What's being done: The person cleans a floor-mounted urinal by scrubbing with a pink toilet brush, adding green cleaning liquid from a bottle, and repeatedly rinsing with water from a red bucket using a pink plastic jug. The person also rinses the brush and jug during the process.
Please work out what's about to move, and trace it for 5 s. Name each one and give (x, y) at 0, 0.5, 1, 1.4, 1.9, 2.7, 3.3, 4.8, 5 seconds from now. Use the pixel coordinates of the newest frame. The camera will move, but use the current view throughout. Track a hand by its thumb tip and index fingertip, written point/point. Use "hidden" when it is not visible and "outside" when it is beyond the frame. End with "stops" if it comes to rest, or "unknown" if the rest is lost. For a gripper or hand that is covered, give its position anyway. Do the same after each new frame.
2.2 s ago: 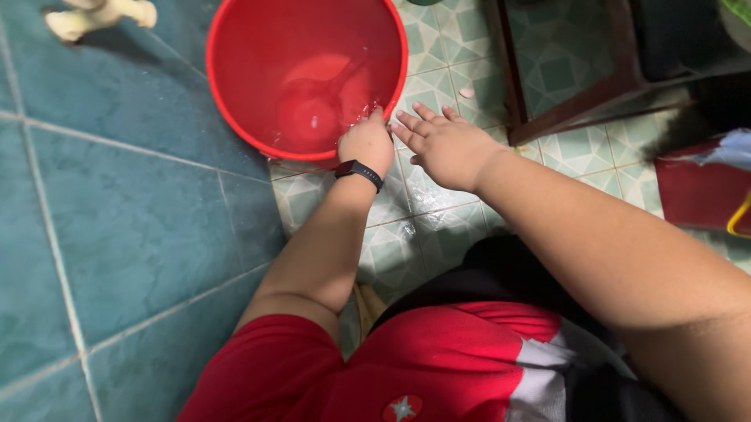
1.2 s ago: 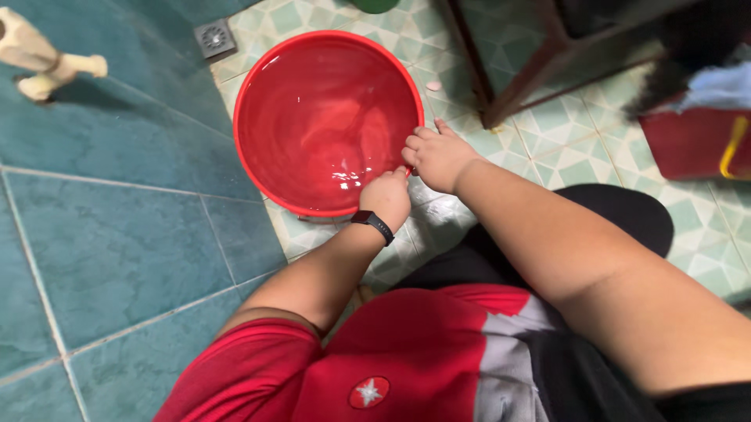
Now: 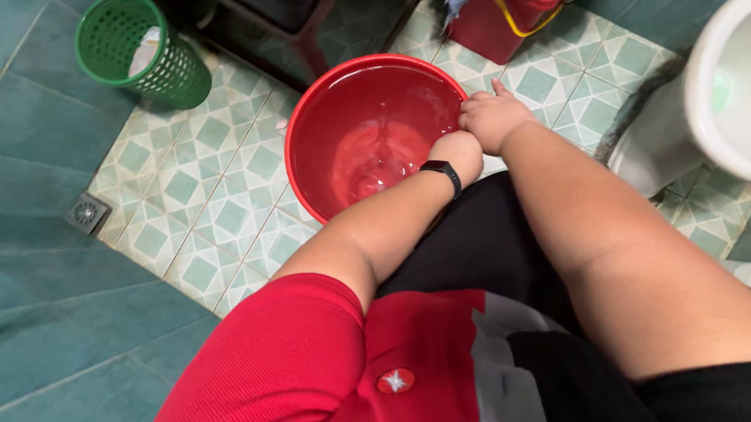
red bucket: (375, 135) (419, 96) (499, 53) (551, 33) (535, 27) (533, 43) stops
translucent pink plastic jug: (381, 162) hidden hidden hidden hidden hidden hidden outside outside
pink toilet brush: hidden hidden hidden hidden hidden hidden outside (668, 296) (670, 299)
left hand: (470, 155)/(472, 156) (513, 137)/(516, 136) (564, 133)/(568, 129) (554, 137)/(567, 128) (541, 124)/(562, 106) (532, 102)/(541, 78) (553, 88)/(557, 73) (559, 12)/(554, 35) (554, 23)/(549, 38)
right hand: (475, 136)/(465, 130) (536, 123)/(521, 115) (590, 124)/(587, 110) (584, 131)/(591, 121) (582, 103)/(578, 101) (572, 108)/(568, 106) (567, 91)/(560, 95) outside (735, 366)/(750, 375)

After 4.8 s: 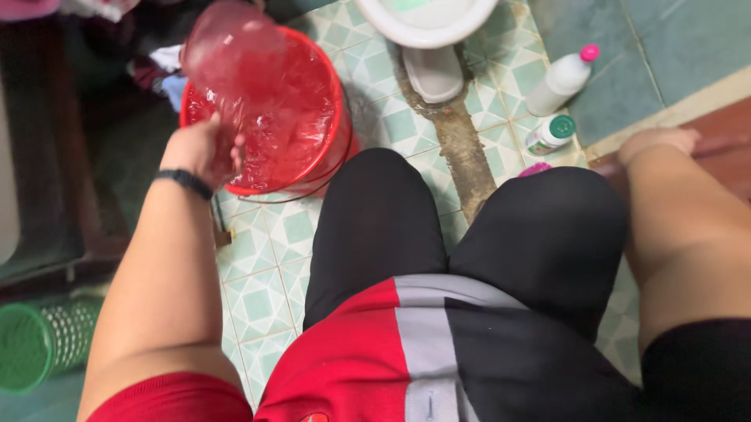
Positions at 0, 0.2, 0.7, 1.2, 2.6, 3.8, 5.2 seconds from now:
translucent pink plastic jug: (238, 56) (240, 70) (224, 95) (240, 54) (520, 36) (516, 66) (515, 88)
pink toilet brush: (537, 171) (541, 172) (550, 173) (578, 101) (630, 151) (605, 199) (605, 165)
left hand: (217, 117)/(231, 129) (225, 124)/(231, 134) (265, 150)/(256, 136) (265, 112)/(260, 102) (493, 93)/(492, 92) (482, 112)/(484, 114) (477, 127)/(480, 130)
right hand: (627, 157)/(642, 149) (621, 176)/(640, 169) (622, 207)/(639, 206) (636, 144)/(646, 141) (611, 219)/(619, 230) (593, 251)/(614, 267) (578, 235)/(584, 247)

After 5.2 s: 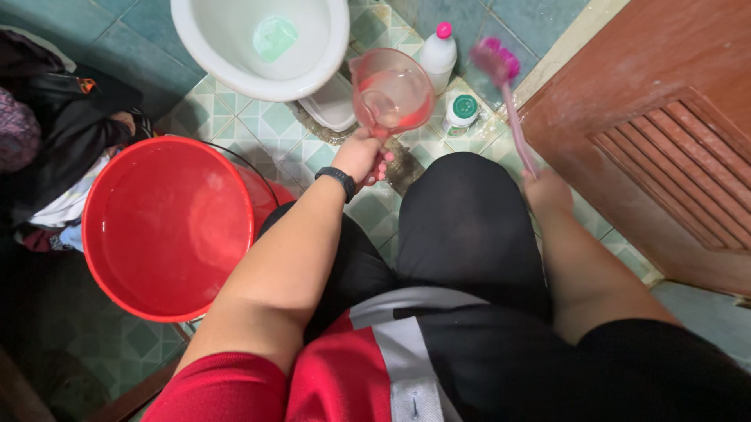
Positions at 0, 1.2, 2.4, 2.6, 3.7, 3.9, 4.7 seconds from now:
translucent pink plastic jug: (392, 91) (366, 123) (357, 129) (375, 114) (307, 108) (290, 125) (335, 128)
pink toilet brush: (509, 105) (493, 80) (412, 149) (445, 109) (460, 95) stops
white bottle with pink cap: (435, 60) (435, 60) (435, 60) (435, 60) (435, 60) (435, 60) (389, 34)
left hand: (380, 139)/(386, 139) (371, 154)/(377, 158) (359, 160)/(365, 169) (368, 159)/(376, 155) (306, 163)/(311, 154) (291, 189)/(295, 174) (339, 159)/(342, 159)
right hand: (524, 174)/(536, 180) (547, 79)/(548, 81) (465, 140)/(467, 136) (476, 101)/(476, 94) (464, 100)/(460, 91) (378, 129)/(385, 76) (399, 82)/(409, 33)

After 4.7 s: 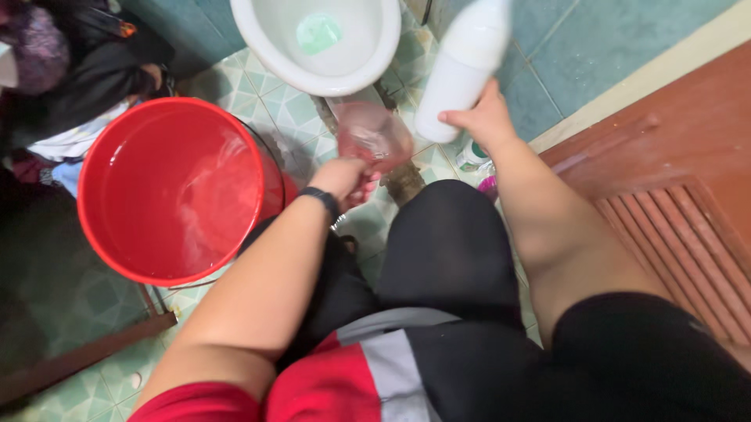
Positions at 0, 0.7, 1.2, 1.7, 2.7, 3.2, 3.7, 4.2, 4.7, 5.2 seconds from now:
translucent pink plastic jug: (374, 136) (363, 158) (390, 159) (397, 154) (366, 159) (359, 157) (366, 147) (375, 152) (366, 148) (370, 144)
white bottle with pink cap: (464, 68) (450, 138) (447, 144) (460, 147) (412, 147) (439, 96) (428, 3) (483, 51) (543, 122) (513, 109)
left hand: (369, 167)/(372, 168) (365, 186)/(373, 188) (367, 199)/(376, 192) (367, 196)/(375, 191) (356, 200)/(358, 202) (352, 198)/(354, 197) (357, 185)/(361, 176) (363, 187)/(366, 185) (362, 183)/(364, 183) (367, 178)/(369, 181)
right hand: (450, 110)/(474, 66) (471, 138)/(472, 124) (431, 153)/(439, 139) (439, 165)/(477, 150) (396, 160)/(419, 153) (439, 99)/(433, 98) outside (493, 25)/(486, 15) (571, 88)/(556, 86) (521, 88)/(516, 86)

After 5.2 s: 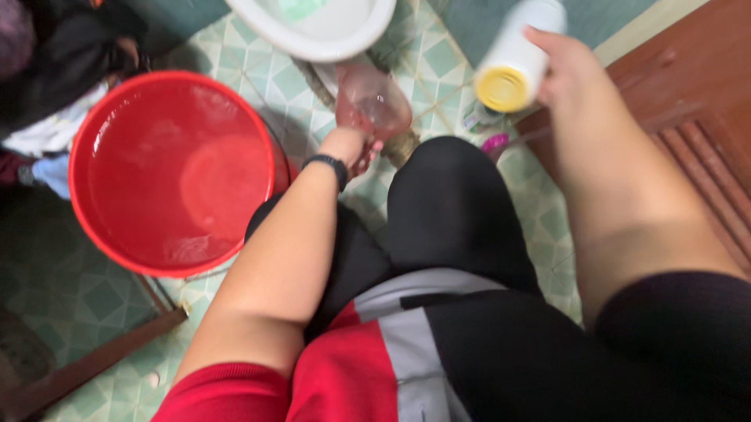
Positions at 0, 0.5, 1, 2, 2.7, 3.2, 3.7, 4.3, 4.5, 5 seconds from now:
translucent pink plastic jug: (373, 101) (364, 106) (328, 132) (326, 138) (320, 136) (331, 136) stops
white bottle with pink cap: (520, 54) outside (448, 81) (399, 118) (397, 96) (416, 105) (416, 89) (385, 89) (426, 92) (437, 53)
left hand: (372, 138)/(374, 140) (361, 142)/(367, 144) (340, 164)/(344, 164) (332, 162)/(342, 157) (328, 158)/(335, 150) (332, 153)/(344, 154) (335, 156)/(344, 163) (333, 167)/(344, 167) (332, 164)/(342, 165) (334, 165)/(340, 162)
right hand: (529, 29)/(522, 31) outside (445, 104)/(460, 84) (408, 139)/(422, 107) (399, 116)/(417, 87) (434, 111)/(438, 94) (421, 89)/(423, 82) (398, 111)/(401, 74) (428, 117)/(448, 77) (443, 50)/(445, 43)

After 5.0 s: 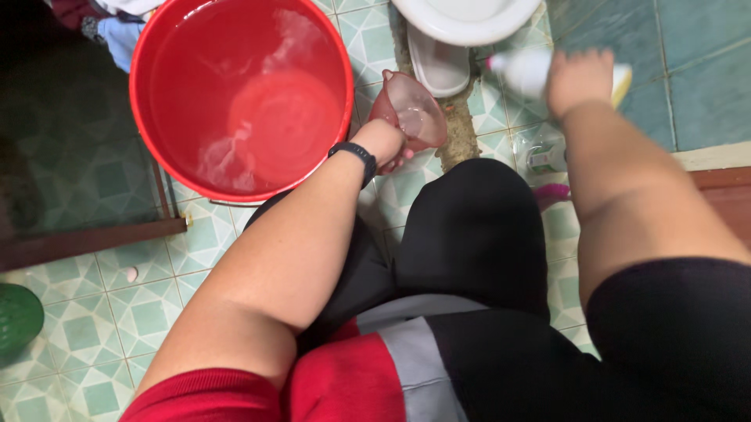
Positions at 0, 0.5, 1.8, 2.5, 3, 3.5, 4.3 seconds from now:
translucent pink plastic jug: (411, 110) (413, 106) (449, 113) (406, 97) (405, 96) (411, 90) (420, 87)
pink toilet brush: (555, 193) (555, 193) (555, 193) (498, 151) (463, 119) (486, 96) (452, 115)
white bottle with pink cap: (554, 75) (550, 106) (524, 109) stops
left hand: (402, 141)/(408, 140) (406, 139)/(407, 139) (427, 150)/(426, 153) (407, 128)/(411, 130) (406, 142)/(411, 146) (405, 140)/(411, 139) (401, 146)/(408, 137)
right hand: (561, 75)/(565, 68) (533, 127)/(565, 104) (583, 196)/(581, 190) (532, 190)/(545, 194) (485, 140)/(496, 147) (504, 135)/(515, 142) (461, 138)/(466, 149)

